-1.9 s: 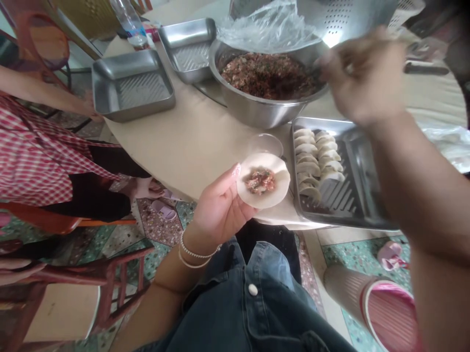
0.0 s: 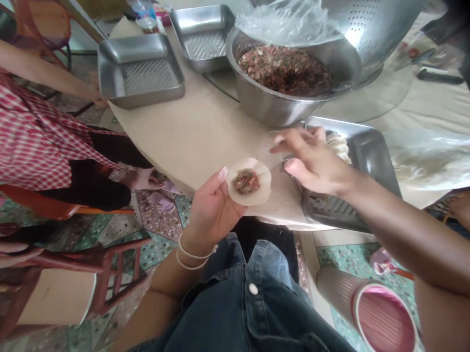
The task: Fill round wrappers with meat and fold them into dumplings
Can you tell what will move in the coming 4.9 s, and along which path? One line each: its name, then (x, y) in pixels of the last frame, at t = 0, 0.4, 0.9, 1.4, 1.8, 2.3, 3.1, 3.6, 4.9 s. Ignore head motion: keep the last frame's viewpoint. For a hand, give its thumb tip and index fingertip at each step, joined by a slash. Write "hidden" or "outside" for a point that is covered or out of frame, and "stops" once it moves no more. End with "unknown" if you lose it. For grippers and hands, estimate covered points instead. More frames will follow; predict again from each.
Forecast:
round wrapper with meat filling (dumpling): (248, 182) (267, 186) (249, 183) (258, 183) (252, 182) (259, 182) (279, 201) (285, 209) (290, 200)
left hand: (228, 168)/(254, 157) (244, 167)/(277, 164) (226, 165)/(258, 161) (231, 161)/(273, 157) (223, 161)/(266, 156) (222, 161)/(270, 153) (245, 170)/(291, 170) (254, 176)/(300, 185) (263, 187)/(293, 175)
right hand: (287, 171)/(271, 149) (295, 219)/(273, 169) (277, 170)/(269, 149) unknown

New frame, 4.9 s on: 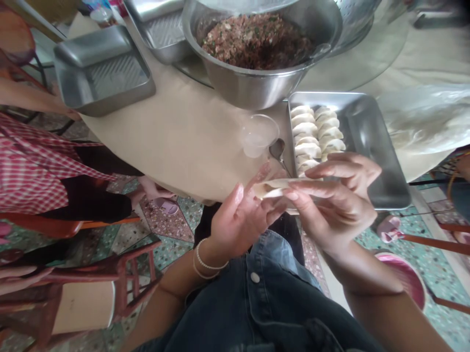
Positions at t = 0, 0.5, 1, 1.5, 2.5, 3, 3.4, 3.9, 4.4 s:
round wrapper with meat filling (dumpling): (273, 189) (267, 197) (270, 187) (260, 186) (254, 197) (251, 192) (257, 197) (246, 188) (253, 183)
left hand: (242, 179)/(275, 160) (242, 198)/(282, 180) (255, 206)/(261, 162) (279, 224)/(254, 163) (277, 202)/(281, 173) (242, 196)/(249, 186) unknown
right hand: (286, 191)/(286, 188) (276, 190)/(280, 182) (278, 188)/(278, 186) (263, 194)/(262, 190) (258, 196)/(253, 194) (249, 259)/(261, 173) (246, 243)/(257, 181) (241, 252)/(262, 175) (264, 203)/(264, 176)

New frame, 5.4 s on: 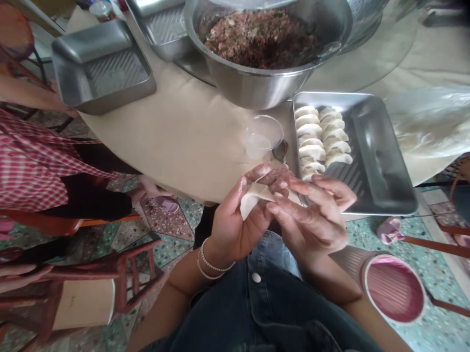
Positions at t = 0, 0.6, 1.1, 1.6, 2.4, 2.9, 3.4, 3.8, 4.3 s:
round wrapper with meat filling (dumpling): (263, 197) (276, 216) (318, 190) (341, 161) (339, 173) stops
round dumpling wrapper: (245, 181) (245, 181) (245, 181) (245, 181) (245, 181) (245, 181) (247, 187) (253, 199) (274, 203)
left hand: (247, 175)/(270, 170) (275, 186)/(313, 194) (268, 182)/(299, 177) (222, 168)/(226, 158) (239, 175)/(241, 168) (232, 171)/(234, 162) (238, 175)/(240, 177) (243, 186)/(245, 187) (239, 170)/(278, 183)
right hand: (269, 205)/(271, 198) (278, 227)/(269, 220) (331, 193)/(327, 183) (340, 165)/(333, 162) (261, 190)/(244, 174) (254, 181)/(250, 166) (254, 182)/(250, 167) (256, 197)/(253, 190) (285, 193)/(281, 177)

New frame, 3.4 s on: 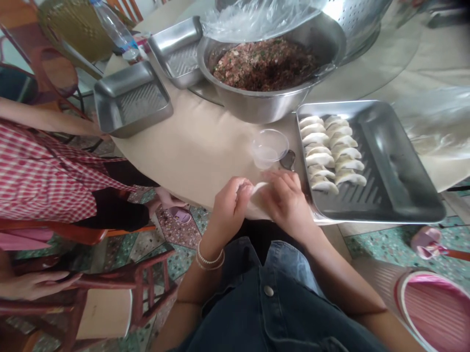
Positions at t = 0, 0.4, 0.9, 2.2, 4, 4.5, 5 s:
round dumpling wrapper: (257, 197) (263, 208) (282, 212) (259, 204) (256, 190) (242, 188) (246, 192)
long metal spoon: (320, 72) (320, 72) (320, 72) (266, 50) (293, 218) (298, 209) (312, 45)
left hand: (247, 185)/(250, 187) (253, 196)/(254, 197) (248, 182)/(286, 192) (242, 190)/(258, 181) (229, 175)/(257, 163) (217, 177)/(239, 164) (223, 183)/(243, 167)
right hand: (264, 192)/(259, 177) (266, 207)/(262, 200) (293, 202)/(286, 188) (269, 15)/(277, 36) (341, 257)/(310, 253) (348, 268)/(350, 256) (393, 30)/(344, 43)

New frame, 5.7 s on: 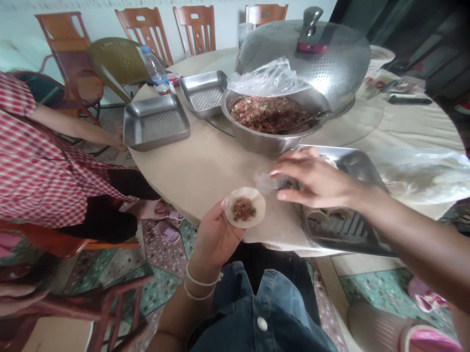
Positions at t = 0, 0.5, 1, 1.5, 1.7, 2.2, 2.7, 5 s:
round dumpling wrapper: (245, 207) (242, 206) (256, 216) (244, 213) (263, 220) (247, 220) (255, 212) (265, 236)
left hand: (228, 200)/(241, 193) (225, 199)/(238, 183) (235, 202)/(256, 194) (225, 203)/(245, 194) (238, 204)/(265, 199) (224, 205)/(254, 200) (231, 201)/(269, 194) (239, 212)/(275, 213)
right hand: (279, 196)/(271, 173) (284, 225)/(269, 185) (282, 249)/(266, 200) (274, 202)/(264, 179) (279, 246)/(260, 206) (261, 196)/(263, 176) (258, 292)/(244, 232) unknown

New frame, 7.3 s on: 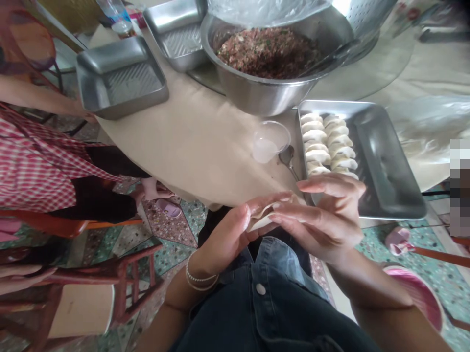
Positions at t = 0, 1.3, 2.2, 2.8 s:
round dumpling wrapper: (264, 217) (265, 201) (268, 198) (262, 207)
left hand: (245, 202)/(287, 197) (249, 204)/(264, 171) (290, 231)/(263, 173) (276, 219)/(279, 188)
right hand: (277, 211)/(277, 209) (281, 197)/(277, 196) (274, 202)/(266, 201) (269, 203)/(263, 200)

